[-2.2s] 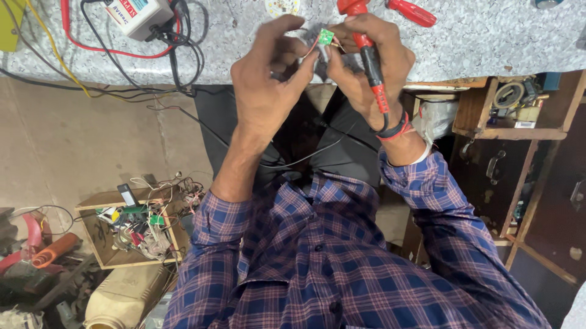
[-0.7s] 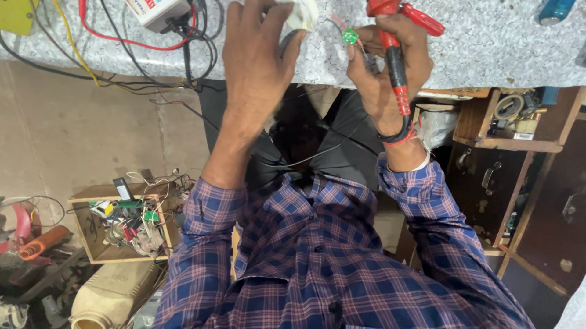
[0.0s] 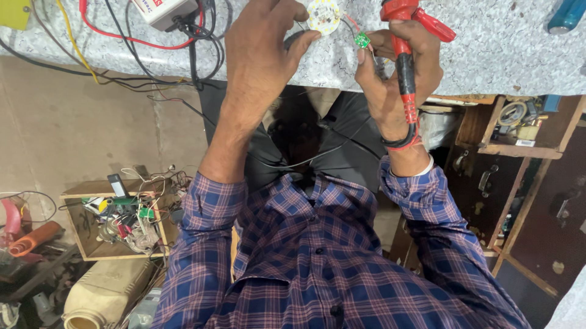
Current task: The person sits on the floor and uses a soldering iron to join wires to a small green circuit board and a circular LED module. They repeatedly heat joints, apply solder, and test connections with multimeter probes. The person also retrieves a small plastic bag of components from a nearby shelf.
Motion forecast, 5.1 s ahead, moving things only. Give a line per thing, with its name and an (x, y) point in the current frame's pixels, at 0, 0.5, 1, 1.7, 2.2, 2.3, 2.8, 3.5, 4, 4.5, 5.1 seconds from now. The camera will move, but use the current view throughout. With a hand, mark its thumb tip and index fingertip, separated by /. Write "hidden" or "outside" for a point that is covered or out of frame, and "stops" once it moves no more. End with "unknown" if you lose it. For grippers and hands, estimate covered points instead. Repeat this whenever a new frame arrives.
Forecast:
red and black soldering iron: (401, 44) (393, 50) (391, 55) (398, 53) (399, 52) (404, 50) (411, 30) (446, 28) (430, 59) (434, 57) (493, 29)
small green circuit board with wires: (363, 40) (357, 42) (356, 55) (322, 67) (280, 42) (277, 34) (291, 4) (297, 14) hidden hidden hidden
round white LED module: (323, 16) (326, 14) (326, 14) (326, 14) (326, 14) (326, 14) (326, 14) (326, 14) (326, 14) (326, 14) outside
left hand: (316, 34)/(298, 17) (349, 39)/(346, 29) (349, 40)/(351, 39) (345, 62)/(339, 55) (306, 41)/(299, 38) (298, 35)/(292, 28) (310, 7)/outside (311, 18)/(308, 3) (314, 12)/(314, 3) (312, 7)/outside (338, 16)/(339, 5)
right hand: (359, 52)/(397, 27) (354, 55)/(392, 33) (347, 67)/(389, 43) (362, 60)/(393, 41) (374, 62)/(395, 41) (392, 66)/(399, 42) (409, 58)/(414, 33) (477, 50)/(448, 22) (440, 67)/(447, 56) (437, 65)/(449, 57) (533, 24)/(496, 34)

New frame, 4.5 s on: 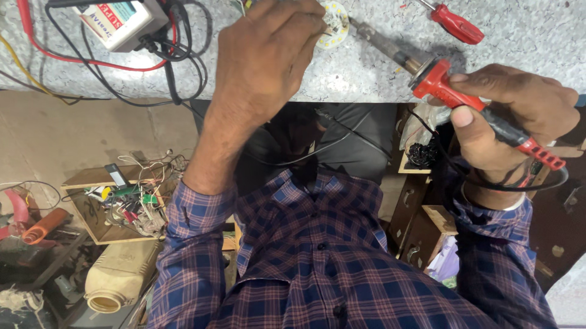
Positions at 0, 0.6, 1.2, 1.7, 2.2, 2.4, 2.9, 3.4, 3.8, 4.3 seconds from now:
red and black soldering iron: (451, 94) (521, 41) (531, 59) (487, 68) (475, 68) (477, 68) (469, 73) (465, 73) (505, 63) (504, 71)
round white LED module: (332, 25) outside (380, 13) stops
left hand: (312, 36)/(316, 30) (342, 47)/(343, 39) (332, 33)/(334, 25) (329, 36)/(343, 16) (332, 37)/(342, 18) (332, 34)/(342, 16) (332, 35)/(343, 15) (328, 37)/(337, 19) (330, 36)/(342, 19) (335, 30)/(340, 19)
right hand: (454, 110)/(468, 90) (569, 38)/(523, 47) (581, 66)/(539, 66) (494, 85)/(504, 64) (471, 85)/(483, 64) (471, 80)/(483, 62) (458, 88)/(472, 66) (463, 95)/(471, 75) (507, 83)/(509, 62) (498, 88)/(509, 65)

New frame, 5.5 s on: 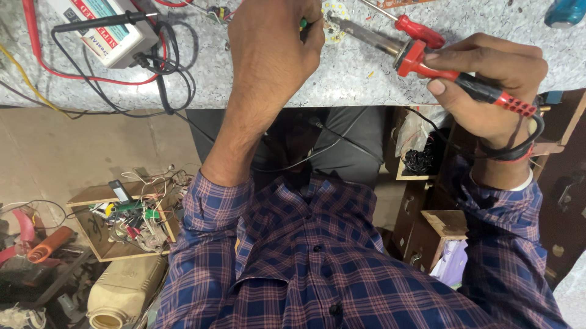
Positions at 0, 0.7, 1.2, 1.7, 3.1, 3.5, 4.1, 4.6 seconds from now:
red and black soldering iron: (432, 68) (429, 54) (437, 37) (416, 69) hidden hidden hidden hidden
small green circuit board with wires: (303, 24) (302, 24) hidden hidden (336, 59) (339, 58) (342, 56) (345, 55)
left hand: (318, 21)/(310, 27) (314, 22)/(307, 27) (313, 23)/(308, 27) (308, 23)/(306, 26) (282, 142)/(277, 131) (223, 140)/(199, 135) (330, 85)/(319, 73) (328, 71)/(323, 69)
right hand: (434, 81)/(436, 61) (434, 68)/(436, 53) (454, 31)/(440, 31) (418, 81)/(414, 67) unknown

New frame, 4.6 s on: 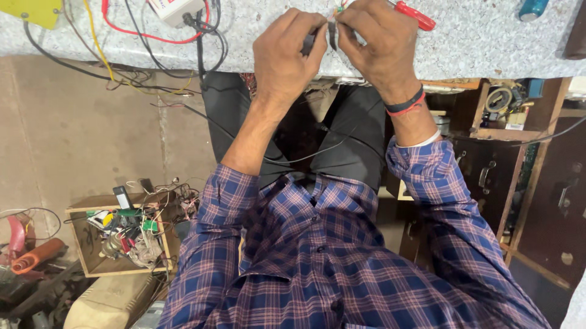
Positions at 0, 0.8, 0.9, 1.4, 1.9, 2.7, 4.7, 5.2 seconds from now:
small green circuit board with wires: (340, 10) hidden hidden hidden hidden hidden (330, 31) (330, 31)
black test cable with red and black leads: (291, 162) (282, 162) (280, 172) (271, 190) (255, 178) (301, 182) (338, 162) (339, 161)
left hand: (325, 27)/(321, 21) (214, 120)/(200, 117) (206, 108)/(210, 105) (239, 145)/(216, 151) (219, 184)/(224, 181) (120, 212)/(92, 200) (321, 102)/(322, 75) (323, 103)/(325, 83)
right hand: (344, 24)/(344, 20) (292, 174)/(296, 169) (289, 190)/(295, 185) (290, 217)/(279, 206) (276, 208)/(264, 199) (323, 108)/(333, 91) unknown

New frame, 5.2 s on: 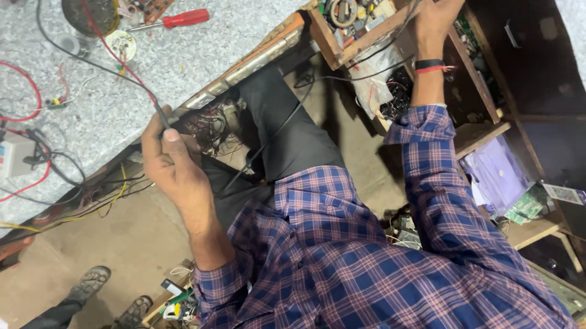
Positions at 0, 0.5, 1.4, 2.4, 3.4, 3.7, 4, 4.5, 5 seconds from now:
black test cable with red and black leads: (254, 157) (263, 152) (220, 172) (201, 163) stops
left hand: (170, 130)/(167, 111) (214, 119)/(219, 110) (142, 108)/(143, 96) (133, 115)/(123, 113) (133, 111)/(128, 111) stops

